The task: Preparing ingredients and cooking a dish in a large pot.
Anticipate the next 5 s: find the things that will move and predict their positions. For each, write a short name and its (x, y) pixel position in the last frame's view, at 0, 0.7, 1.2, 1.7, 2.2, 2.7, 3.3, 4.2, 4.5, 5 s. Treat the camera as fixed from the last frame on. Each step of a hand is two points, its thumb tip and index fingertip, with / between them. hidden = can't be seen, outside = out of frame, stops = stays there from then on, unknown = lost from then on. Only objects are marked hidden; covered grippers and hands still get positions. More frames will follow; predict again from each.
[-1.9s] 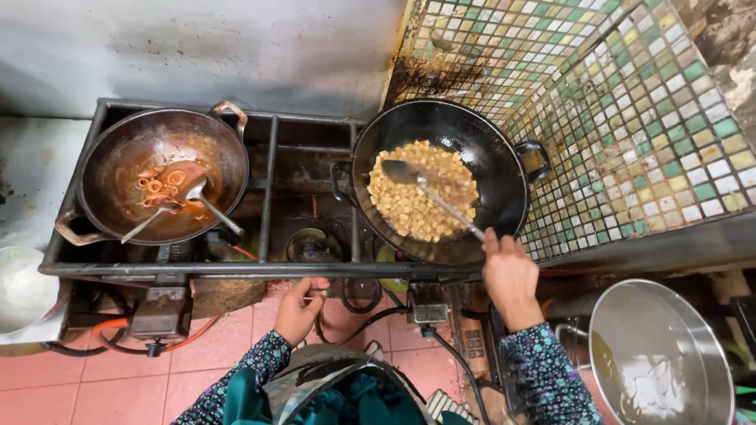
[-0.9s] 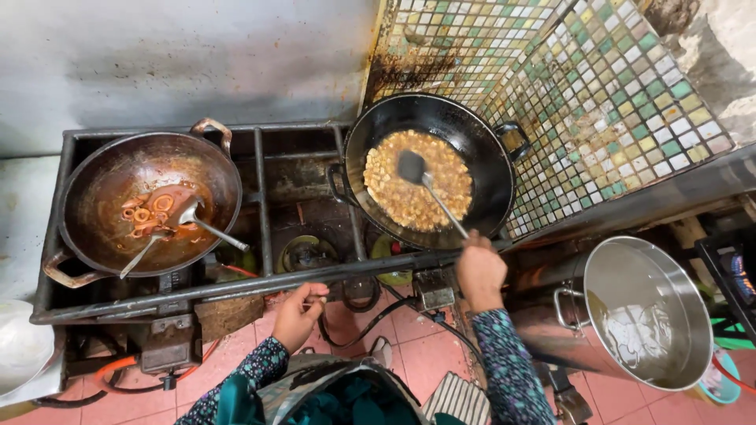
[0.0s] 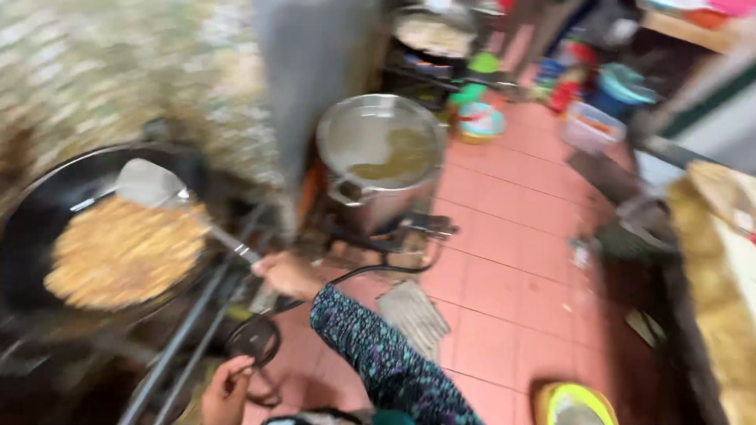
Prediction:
metal spatula: (195, 216) (686, 307) outside outside outside outside outside hidden hidden hidden
left hand: (247, 369)/(247, 357) (497, 328)/(497, 323) (573, 262)/(569, 259) (654, 296)/(647, 293) (742, 302)/(732, 303) (731, 288)/(725, 289) (742, 286)/(735, 288) (706, 239)/(705, 239) (709, 185)/(711, 184) outside
right hand: (263, 267)/(262, 272) (619, 385)/(610, 372) outside outside outside outside outside outside (753, 209)/outside outside

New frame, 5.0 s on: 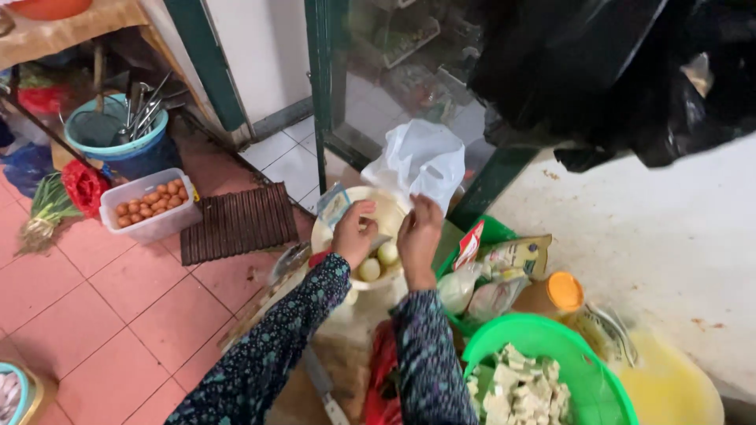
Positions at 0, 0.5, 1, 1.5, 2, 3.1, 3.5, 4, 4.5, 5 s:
large kitchen knife with a white handle: (323, 387) (323, 387) (323, 387) (323, 387) (323, 387) (327, 358) (327, 403) (313, 393) (309, 394) (341, 406)
pale slab of tempeh: hidden hidden hidden hidden hidden (296, 342) (307, 361) (311, 361) (309, 361) (309, 374)
left hand: (371, 226)/(371, 205) (381, 208)/(380, 194) (491, 256)/(502, 235) (508, 377)/(516, 364) (493, 393)/(490, 367) (297, 342)/(301, 321) (295, 388)/(313, 331) (305, 368)/(307, 338) (307, 364)/(306, 341) (300, 359)/(331, 349)
right hand: (410, 217)/(410, 199) (396, 201)/(399, 188) (418, 214)/(425, 200) outside/(448, 416) outside (342, 403)/(349, 373) outside outside/(321, 408) outside/(317, 401) outside

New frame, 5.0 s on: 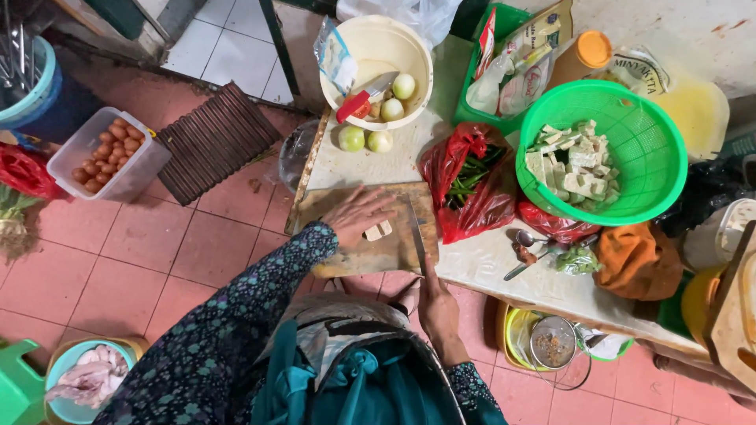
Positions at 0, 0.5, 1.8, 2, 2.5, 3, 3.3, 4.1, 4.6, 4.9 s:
large kitchen knife with a white handle: (418, 238) (410, 249) (397, 257) (396, 254) (390, 252) (387, 256) (385, 260) (380, 252) (379, 257) (424, 240)
pale slab of tempeh: (377, 229) (387, 224) (391, 224) (390, 222) (388, 223) (387, 225) (388, 224) (387, 223) (387, 222) (400, 216)
left hand: (362, 222)/(388, 201) (389, 241)/(387, 214) (380, 241)/(381, 223) (377, 242)/(379, 224) (375, 240)/(374, 223) (372, 243)/(371, 222) (372, 244)/(368, 224) (368, 235)/(360, 224) (370, 240)/(360, 223) (384, 233)/(376, 211)
right hand: (420, 284)/(429, 256) (421, 292)/(421, 261) (416, 301)/(410, 263) (413, 289)/(409, 258) (408, 287)/(406, 257) (405, 290)/(403, 260) (403, 301)/(400, 264) (404, 294)/(400, 263) (400, 293)/(398, 264) (433, 284)/(437, 255)

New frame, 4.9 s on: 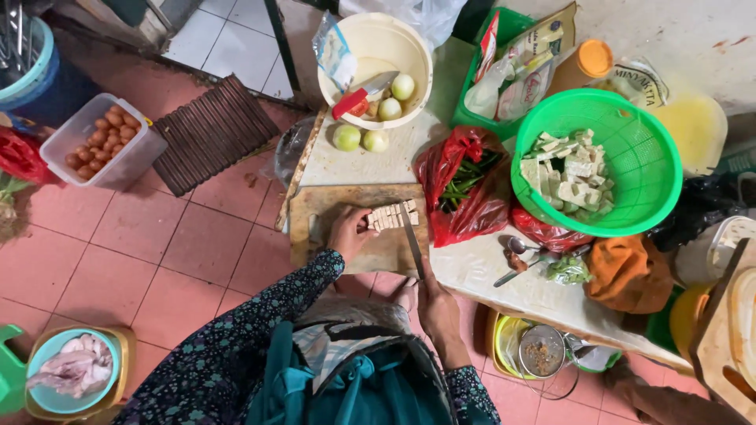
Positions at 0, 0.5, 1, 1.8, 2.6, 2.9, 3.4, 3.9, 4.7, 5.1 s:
large kitchen knife with a white handle: (412, 241) (459, 249) (486, 248) (480, 249) (370, 250) (378, 240) (382, 243) (379, 239) (371, 250) (371, 241)
pale slab of tempeh: hidden hidden hidden (590, 142) (357, 191) (350, 222) (362, 226) stops
left hand: (375, 232)/(368, 210) (547, 176)/(557, 153) (552, 179)/(550, 167) (586, 148)/(578, 134) (349, 186)/(345, 181) (356, 229)/(340, 192) (367, 247)/(359, 197) (365, 250)/(359, 206) (358, 231)/(350, 211) (359, 233)/(349, 212)
right hand: (421, 286)/(426, 257) (465, 281)/(468, 250) (494, 284)/(495, 249) (490, 283)/(493, 252) (395, 286)/(386, 256) (396, 279)/(395, 250) (394, 282)/(394, 253) (394, 284)/(394, 253) (392, 294)/(385, 257) (389, 282)/(385, 252)

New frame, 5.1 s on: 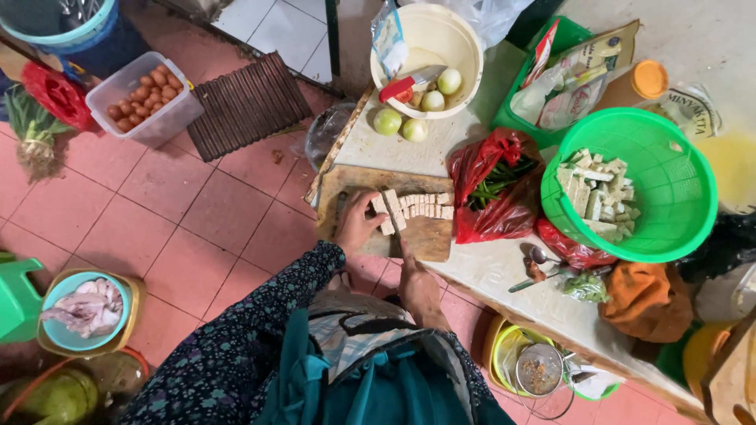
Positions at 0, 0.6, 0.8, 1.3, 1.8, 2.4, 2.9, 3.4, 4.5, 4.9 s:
large kitchen knife with a white handle: (395, 227) (420, 239) (410, 237) (402, 235) (399, 235) (395, 238) (391, 239) (388, 238) (384, 247) (382, 245)
left hand: (385, 217)/(379, 195) (385, 219)/(398, 205) (378, 231)/(382, 206) (387, 230)/(388, 211) (388, 226)/(384, 210) (384, 229)/(381, 211) (378, 228)/(376, 211) (373, 230)/(372, 211) (371, 232)/(366, 215) (370, 229)/(361, 215)
right hand: (406, 269)/(407, 239) (425, 295)/(433, 265) (419, 292)/(424, 260) (410, 286)/(416, 250) (416, 284)/(414, 248) (411, 283)/(410, 248) (410, 282)/(406, 248) (407, 281)/(403, 252) (403, 286)/(398, 255) (401, 294)/(398, 259)

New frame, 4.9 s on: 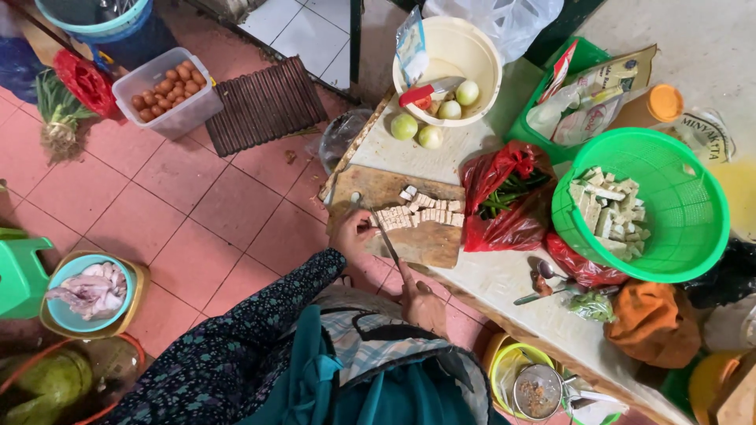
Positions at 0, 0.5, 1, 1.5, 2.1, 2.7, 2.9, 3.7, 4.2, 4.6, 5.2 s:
large kitchen knife with a white handle: (389, 246) (391, 242) (373, 258) (542, 189) (655, 229) (665, 242) (670, 259) (661, 257) (452, 237) (427, 227) (430, 232)
worn, stained wooden cutting board: (396, 216) (396, 216) (378, 227) (563, 155) (382, 203) (407, 203) stops
pale slab of tempeh: (438, 210) (438, 210) (438, 210) (600, 175) hidden hidden hidden hidden hidden hidden hidden
pale slab of tempeh: (395, 218) (392, 221) (392, 221) (578, 166) hidden hidden hidden hidden hidden hidden hidden
pale slab of tempeh: hidden hidden hidden hidden hidden hidden hidden (618, 196) (401, 209) (406, 207) (409, 205)
left hand: (377, 229)/(369, 215) (360, 222)/(351, 208) (321, 235)/(323, 228) (484, 146)/(484, 128) (331, 201)/(325, 191) (576, 206)/(595, 203) (563, 211)/(563, 212) (608, 202)/(624, 179) (403, 216)/(396, 198) (405, 230)/(410, 187) (412, 228)/(407, 188)
right hand: (404, 296)/(404, 261) (406, 290)/(407, 259) (393, 300)/(393, 265) (537, 261)/(554, 226) (622, 275)/(661, 253) (632, 286)/(669, 267) (640, 302)/(675, 285) (624, 298)/(661, 280) (458, 281)/(466, 250) (437, 273)/(442, 245) (435, 271)/(440, 242)

